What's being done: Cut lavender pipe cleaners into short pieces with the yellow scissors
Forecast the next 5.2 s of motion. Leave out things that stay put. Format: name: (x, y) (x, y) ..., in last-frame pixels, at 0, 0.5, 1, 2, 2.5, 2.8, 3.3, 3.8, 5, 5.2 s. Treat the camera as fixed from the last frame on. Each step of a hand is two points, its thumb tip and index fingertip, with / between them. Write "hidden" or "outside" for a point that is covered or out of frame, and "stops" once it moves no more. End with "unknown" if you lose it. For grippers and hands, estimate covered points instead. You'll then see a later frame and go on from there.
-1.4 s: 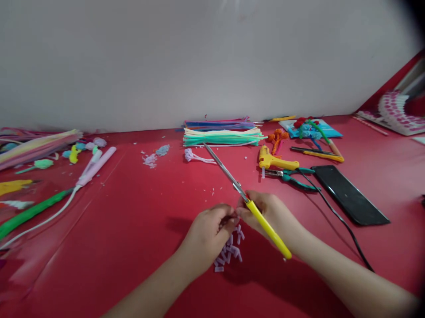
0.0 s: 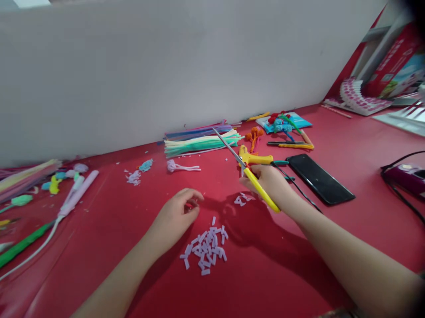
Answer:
yellow-handled scissors: (244, 168) (249, 167) (245, 172) (232, 194) (228, 206) (228, 206) (229, 202) (224, 214) (223, 213) (225, 206)
short lavender pipe cleaner piece: hidden hidden hidden (211, 216) (219, 223) (219, 223) (204, 206) (172, 198) (169, 197) (187, 202)
left hand: (198, 206)/(203, 201) (229, 159)/(232, 161) (160, 184)/(164, 183) (212, 217)/(213, 222) (217, 226)/(219, 227) (220, 228)/(218, 226) (205, 213)/(206, 212) (176, 205)/(178, 203) (172, 204)/(176, 199) (186, 209)/(191, 206)
right hand: (244, 180)/(250, 184) (245, 180)/(247, 185) (240, 185)/(246, 190) (227, 211)/(232, 215) (225, 223)/(228, 228) (225, 224)/(227, 227) (226, 218)/(234, 220) (223, 228)/(236, 221) (223, 225)/(238, 222) (219, 221)/(230, 221)

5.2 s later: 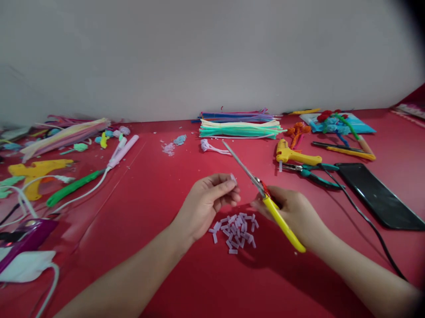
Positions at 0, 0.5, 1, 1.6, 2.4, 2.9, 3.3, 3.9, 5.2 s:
yellow-handled scissors: (263, 193) (274, 187) (263, 192) (256, 198) (257, 200) (263, 191) (281, 187) (262, 194) (257, 201)
short lavender pipe cleaner piece: (233, 178) (257, 206) (229, 176) (217, 170) (217, 170) (233, 177) (257, 202) (238, 182) (217, 170)
left hand: (233, 184)/(236, 184) (258, 209)/(262, 213) (230, 184)/(230, 181) (219, 178)/(222, 176) (219, 177)/(222, 175) (232, 185)/(236, 185) (257, 204)/(261, 211) (241, 191)/(241, 190) (220, 179)/(223, 177)
right hand: (256, 206)/(265, 209) (263, 207)/(261, 207) (261, 206)/(274, 203) (257, 211)/(272, 209) (258, 211)/(274, 212) (259, 202)/(270, 204) (262, 202)/(263, 204) (259, 209)/(269, 205) (256, 213)/(272, 214)

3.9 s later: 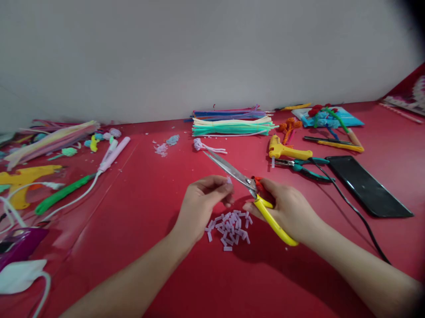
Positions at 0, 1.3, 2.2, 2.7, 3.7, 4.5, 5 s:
yellow-handled scissors: (254, 191) (250, 198) (271, 180) (264, 186) (250, 197) (251, 195) (265, 187)
short lavender pipe cleaner piece: (229, 180) (207, 170) (247, 203) (244, 200) (208, 169) (207, 169) (230, 182)
left hand: (232, 189)/(232, 188) (211, 178)/(214, 176) (247, 202)/(252, 210) (248, 204)/(249, 206) (210, 177)/(214, 177) (209, 176)/(213, 174) (229, 187)/(232, 188)
right hand: (251, 206)/(262, 202) (249, 209)/(265, 210) (253, 197)/(254, 202) (253, 200)/(260, 205) (250, 209)/(265, 208) (252, 208)/(267, 207) (255, 195)/(259, 199)

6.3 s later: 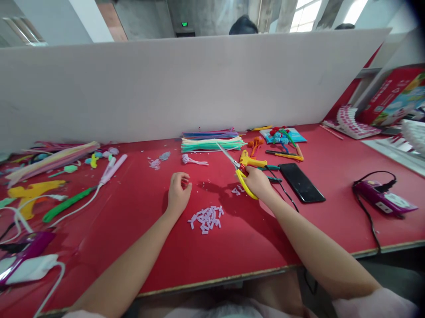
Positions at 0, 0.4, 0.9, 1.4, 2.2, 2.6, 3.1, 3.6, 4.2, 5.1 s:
yellow-handled scissors: (239, 169) (237, 169) (241, 163) (229, 164) (224, 173) (224, 174) (222, 179) (221, 183) (222, 193) (222, 197)
short lavender pipe cleaner piece: hidden hidden hidden hidden (205, 188) (216, 188) (214, 189) (215, 191) (196, 176) (193, 174)
left hand: (191, 182)/(191, 180) (190, 182)/(190, 177) (207, 199)/(212, 200) (188, 210)/(191, 214) (205, 189)/(205, 187) (214, 189)/(211, 187) (213, 189)/(210, 187) (214, 193)/(216, 193) (196, 179)/(197, 178) (193, 178)/(195, 177)
right hand: (239, 174)/(244, 176) (239, 176)/(248, 175) (243, 169)/(250, 174) (226, 171)/(232, 178) (222, 185)/(220, 184) (219, 186)/(220, 189) (218, 190)/(219, 192) (218, 192)/(220, 194) (223, 199)/(233, 197) (223, 203)/(232, 202)

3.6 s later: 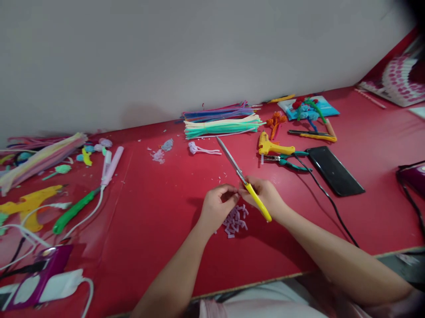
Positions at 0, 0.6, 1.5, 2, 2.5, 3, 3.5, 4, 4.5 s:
yellow-handled scissors: (244, 182) (245, 191) (244, 195) (243, 195) (245, 193) (252, 181) (248, 185) (245, 186) (243, 195)
short lavender pipe cleaner piece: (238, 192) (214, 176) (210, 175) (210, 175) (211, 174) (238, 190) (240, 193) (230, 183) (210, 175)
left hand: (239, 197)/(240, 195) (215, 182)/(215, 178) (212, 180)/(213, 178) (211, 180)/(213, 178) (211, 180)/(212, 178) (235, 192)/(240, 195) (239, 198)/(241, 199) (230, 189)/(230, 186) (211, 180)/(213, 178)
right hand: (242, 193)/(244, 194) (248, 199)/(258, 194) (247, 203)/(256, 199) (247, 204)/(256, 200) (248, 200)/(258, 198) (244, 193)/(244, 195) (246, 195)/(249, 197) (245, 196)/(251, 194) (246, 203)/(255, 197)

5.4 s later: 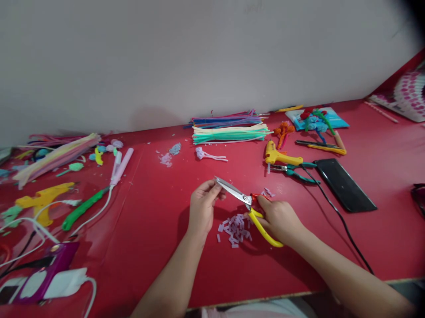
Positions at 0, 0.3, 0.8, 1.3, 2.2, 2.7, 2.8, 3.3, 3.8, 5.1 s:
yellow-handled scissors: (249, 204) (249, 204) (254, 192) (257, 192) (248, 203) (249, 204) (249, 204) (249, 203) (253, 194) (248, 202)
short lavender pipe cleaner piece: (217, 181) (217, 181) (240, 193) (250, 204) (218, 182) (218, 181) (218, 181) (217, 181) (235, 189) (219, 182)
left hand: (219, 187)/(222, 185) (219, 187)/(222, 184) (238, 197)/(242, 198) (251, 210)/(250, 206) (220, 187)/(222, 185) (220, 187)/(221, 186) (220, 187)/(222, 186) (220, 188)/(222, 185) (233, 194)/(237, 193) (220, 188)/(221, 185)
right hand: (252, 214)/(262, 211) (252, 214)/(262, 211) (250, 202)/(256, 205) (254, 207)/(256, 207) (252, 213)/(261, 208) (252, 213)/(262, 209) (252, 214)/(262, 210) (252, 213)/(262, 210) (251, 203)/(256, 203) (251, 213)/(261, 209)

